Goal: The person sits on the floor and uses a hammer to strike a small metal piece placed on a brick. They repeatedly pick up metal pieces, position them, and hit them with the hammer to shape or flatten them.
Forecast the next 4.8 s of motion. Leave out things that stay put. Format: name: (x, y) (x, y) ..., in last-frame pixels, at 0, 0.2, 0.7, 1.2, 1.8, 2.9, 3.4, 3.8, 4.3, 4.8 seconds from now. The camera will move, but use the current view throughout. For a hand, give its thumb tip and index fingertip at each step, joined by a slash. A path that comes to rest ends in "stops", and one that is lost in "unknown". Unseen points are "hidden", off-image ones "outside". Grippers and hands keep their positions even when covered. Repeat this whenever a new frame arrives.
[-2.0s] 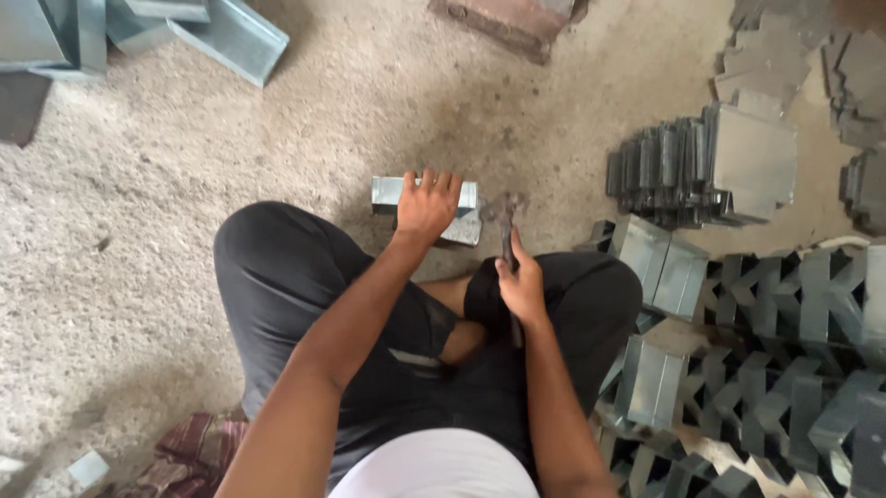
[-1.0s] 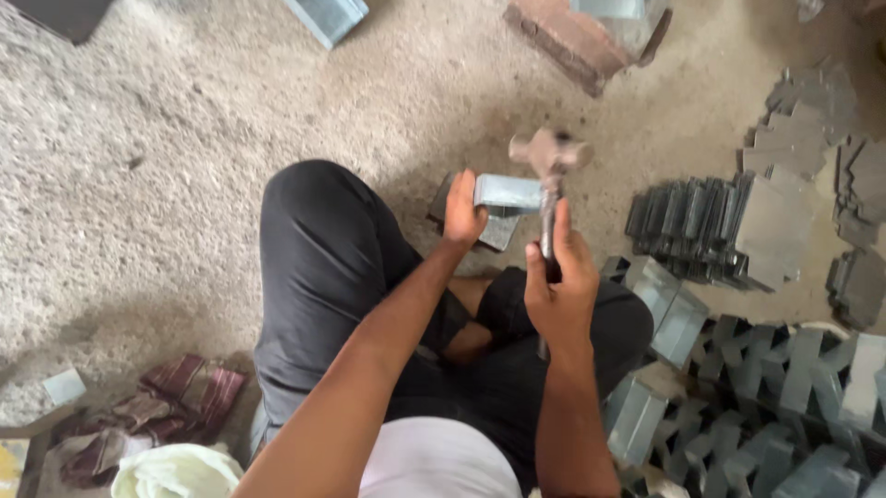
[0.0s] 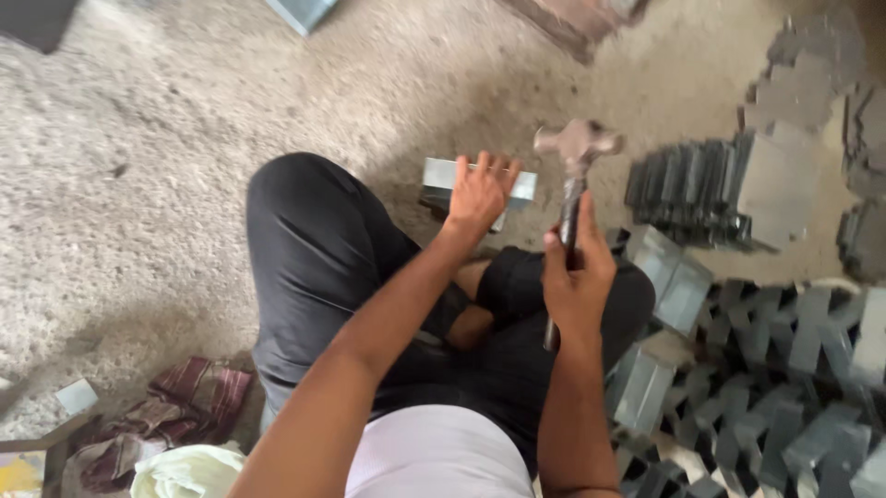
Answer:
ball-peen hammer: (570, 214) (590, 215) (548, 237) (523, 250) (544, 257) (567, 251) (556, 257) (524, 260) (526, 257) (548, 231)
folded galvanized sheet-metal box: (479, 180) (463, 187) (452, 202) (466, 186) (465, 198) (504, 188) (445, 155) (466, 191) (457, 221) (460, 219)
left hand: (498, 187)/(503, 175) (496, 183)/(499, 172) (472, 178)/(479, 162) (487, 225)/(477, 206) (503, 179)/(482, 188) (468, 183)/(470, 186) (476, 184)/(479, 173) (471, 191)/(491, 175) (467, 194)/(474, 178) (468, 192)/(484, 178)
right hand: (547, 238)/(583, 198) (569, 246)/(612, 214) (535, 249)/(563, 217) (510, 252)/(538, 220) (532, 275)/(554, 244) (541, 277)/(573, 241) (539, 268)/(569, 242) (511, 266)/(537, 240) (513, 262)/(540, 238) (535, 250)/(562, 220)

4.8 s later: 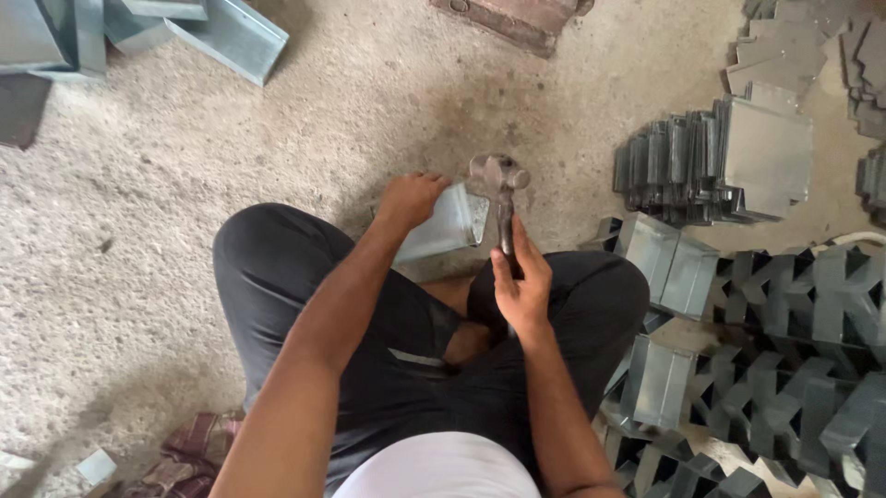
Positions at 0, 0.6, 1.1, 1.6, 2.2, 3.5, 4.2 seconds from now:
ball-peen hammer: (507, 228) (508, 216) (521, 252) (477, 220) (457, 211) (587, 213) (512, 246)
folded galvanized sheet-metal box: (432, 224) (427, 194) (472, 171) (483, 172) (486, 176) (438, 196) (439, 195)
left hand: (435, 196)/(451, 178) (455, 184)/(454, 177) (446, 189)/(441, 165) (458, 192)/(444, 178) (459, 192)/(446, 178) (458, 183)/(458, 176) (445, 181)/(448, 151)
right hand: (497, 249)/(518, 215) (502, 230)/(521, 191) (508, 272)/(536, 232) (470, 240)/(478, 184) (473, 228)/(473, 184) (563, 250)/(599, 212) (503, 254)/(521, 226)

